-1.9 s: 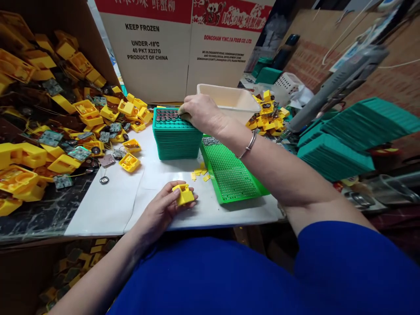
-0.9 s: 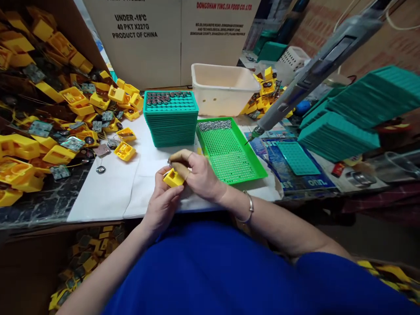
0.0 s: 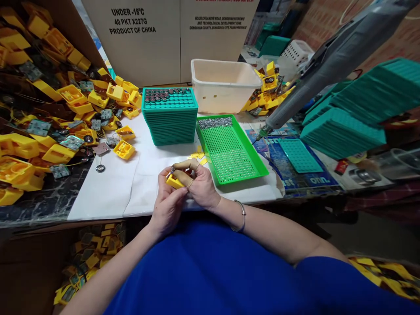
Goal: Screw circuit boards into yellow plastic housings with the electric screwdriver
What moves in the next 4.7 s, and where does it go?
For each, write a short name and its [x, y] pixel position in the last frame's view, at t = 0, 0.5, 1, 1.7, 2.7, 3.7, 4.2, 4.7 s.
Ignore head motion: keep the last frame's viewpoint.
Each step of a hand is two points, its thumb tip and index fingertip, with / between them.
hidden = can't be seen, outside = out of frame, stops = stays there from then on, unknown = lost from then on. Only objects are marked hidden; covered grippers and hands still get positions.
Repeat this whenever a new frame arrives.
yellow plastic housing: [175, 180] [174, 179] [177, 182] [162, 187] [181, 181] [182, 180] [189, 180] [191, 184]
small bunch of button batteries: [173, 170] [174, 176] [170, 178] [164, 181] [183, 176] [185, 177] [186, 178] hidden
small yellow battery cover: hidden hidden hidden [190, 161] [193, 172] [191, 174] [196, 175] [191, 182]
left hand: [188, 187]/[173, 168] [187, 188]/[173, 168] [189, 190]/[181, 170] [164, 181]/[165, 177] [184, 175]/[185, 170] [185, 176]/[185, 172] [193, 180]/[193, 172] [196, 188]/[201, 178]
right hand: [174, 172]/[173, 169] [179, 175]/[177, 176] [181, 181]/[184, 178] [191, 159]/[191, 162] [194, 174]/[190, 175] [196, 178]/[193, 176] [198, 176]/[194, 171] [193, 183]/[192, 176]

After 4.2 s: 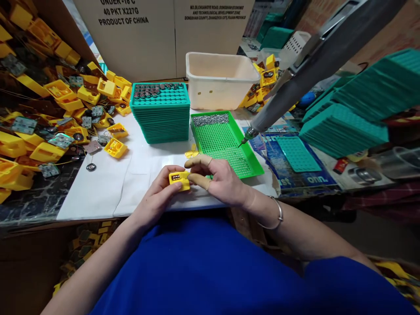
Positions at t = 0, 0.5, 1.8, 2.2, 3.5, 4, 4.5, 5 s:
yellow plastic housing: [179, 180] [181, 184] [194, 177] [193, 174] [193, 175] [136, 208] hidden hidden
yellow plastic housing: [115, 148] [115, 148] [115, 148] [115, 148] [115, 148] [115, 148] [119, 151] [116, 168]
grey electric screwdriver: [312, 66] [312, 66] [281, 76] [282, 73] [279, 85] [307, 128] [291, 69] [305, 95]
left hand: [183, 180]/[184, 172] [186, 189]/[191, 178] [208, 170]/[200, 172] [197, 170]/[197, 166] [196, 172]/[198, 167] [144, 190]/[149, 197] [124, 159]/[123, 161] [118, 182]/[124, 174]
right hand: [188, 176]/[185, 171] [184, 183]/[183, 175] [241, 101]/[240, 107] [241, 96]/[240, 100] [188, 135]/[195, 135] [256, 134]/[237, 138] [214, 140]/[201, 120] [125, 148]/[125, 153]

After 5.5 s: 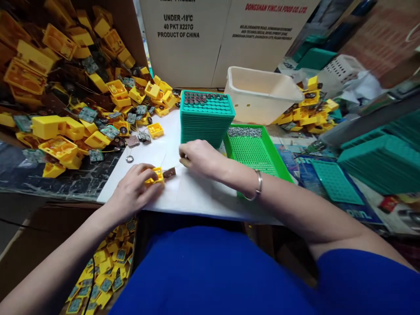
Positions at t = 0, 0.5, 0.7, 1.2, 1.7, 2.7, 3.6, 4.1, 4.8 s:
yellow plastic housing: [155, 176] [171, 191] [171, 181] [172, 165] [200, 182] [205, 179] [206, 176] [206, 176] [211, 185]
small square circuit board: [169, 172] [181, 182] [183, 181] [187, 167] [201, 167] [208, 167] [217, 186] [211, 191] [209, 185]
small round black speaker: [183, 157] [196, 181] [195, 182] [198, 174] [208, 177] hidden hidden [211, 180] hidden
left hand: [160, 183]/[159, 183] [179, 199]/[174, 182] [181, 179]/[178, 179] [177, 168]/[175, 158] [207, 193]/[198, 175] [214, 187]/[204, 170] [217, 177]/[206, 170] [216, 180]/[208, 169] [206, 183]/[218, 174]
right hand: [183, 158]/[182, 159] [204, 181]/[202, 183] [198, 185]/[199, 182] [202, 175]/[198, 175] [211, 181]/[206, 181] [211, 185]/[205, 189] [221, 188]/[213, 175] [221, 200]/[213, 195] [212, 186]/[206, 181]

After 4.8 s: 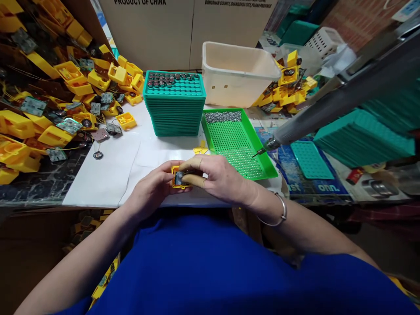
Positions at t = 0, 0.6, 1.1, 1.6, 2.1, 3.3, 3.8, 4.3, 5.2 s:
yellow plastic housing: [180, 178] [180, 172] [187, 173] [207, 175] [207, 175] [207, 176] [208, 175] [178, 170] [167, 173]
grey electric screwdriver: [338, 94] [338, 94] [338, 94] [339, 51] [321, 73] hidden hidden hidden [377, 41]
small square circuit board: [180, 178] [180, 173] [187, 173] [207, 175] [207, 175] [207, 176] [208, 175] hidden hidden
left hand: [176, 176]/[189, 165] [179, 176]/[187, 160] [187, 174]/[191, 163] [208, 176]/[211, 166] [209, 175]/[212, 166] [208, 176]/[212, 167] [209, 175]/[212, 168] [187, 163]/[185, 163] [166, 165]/[171, 163]
right hand: [182, 179]/[176, 174] [182, 174]/[177, 171] [232, 159]/[254, 128] [281, 85]/[263, 92] [275, 90]/[264, 95] unknown

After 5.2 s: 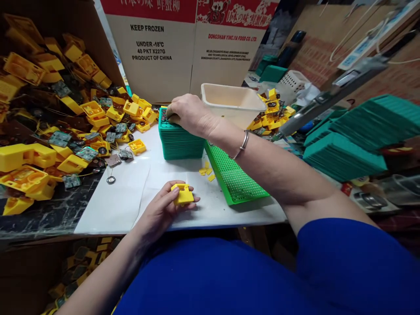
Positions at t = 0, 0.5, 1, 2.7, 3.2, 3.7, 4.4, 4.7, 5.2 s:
yellow plastic housing: [182, 194] [181, 197] [182, 190] [186, 193] [185, 193] [191, 192] [180, 194] stops
small bunch of button batteries: hidden [161, 109] [179, 174] hidden [183, 190] [188, 188] [178, 189] stops
left hand: [183, 187]/[185, 185] [182, 199]/[181, 184] [193, 197]/[181, 178] [194, 201]/[190, 183] [187, 189]/[186, 185] [191, 187]/[192, 182] [181, 189]/[181, 184] stops
right hand: [170, 118]/[166, 121] [168, 112]/[163, 118] [180, 173]/[178, 176] [187, 192]/[190, 189] [208, 159]/[206, 163] [207, 164]/[206, 168] [208, 170]/[207, 176] [202, 163]/[191, 159] [201, 172]/[201, 175]

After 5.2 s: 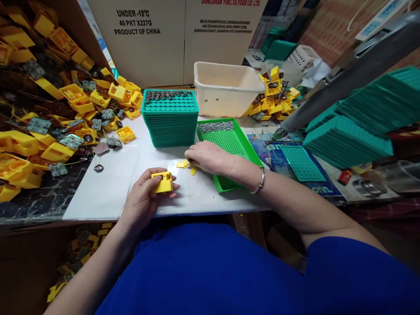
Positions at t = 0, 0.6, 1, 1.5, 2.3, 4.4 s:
yellow plastic housing: [162, 182] [171, 184] [184, 182] [186, 184] [205, 184] [205, 183]
grey electric screwdriver: [345, 79] [345, 79] [345, 79] [345, 79] [310, 77] hidden
small yellow battery cover: [191, 163] [183, 181] [185, 177] [190, 180] [204, 179] [203, 178]
left hand: [164, 177]/[165, 172] [174, 179]/[178, 175] [188, 186]/[189, 174] [187, 192]/[195, 182] [221, 179]/[212, 180] [211, 178]/[212, 176]
right hand: [190, 160]/[190, 164] [185, 184]/[185, 187] [187, 180]/[185, 174] [184, 187]/[187, 177] [264, 105]/[257, 111] unknown

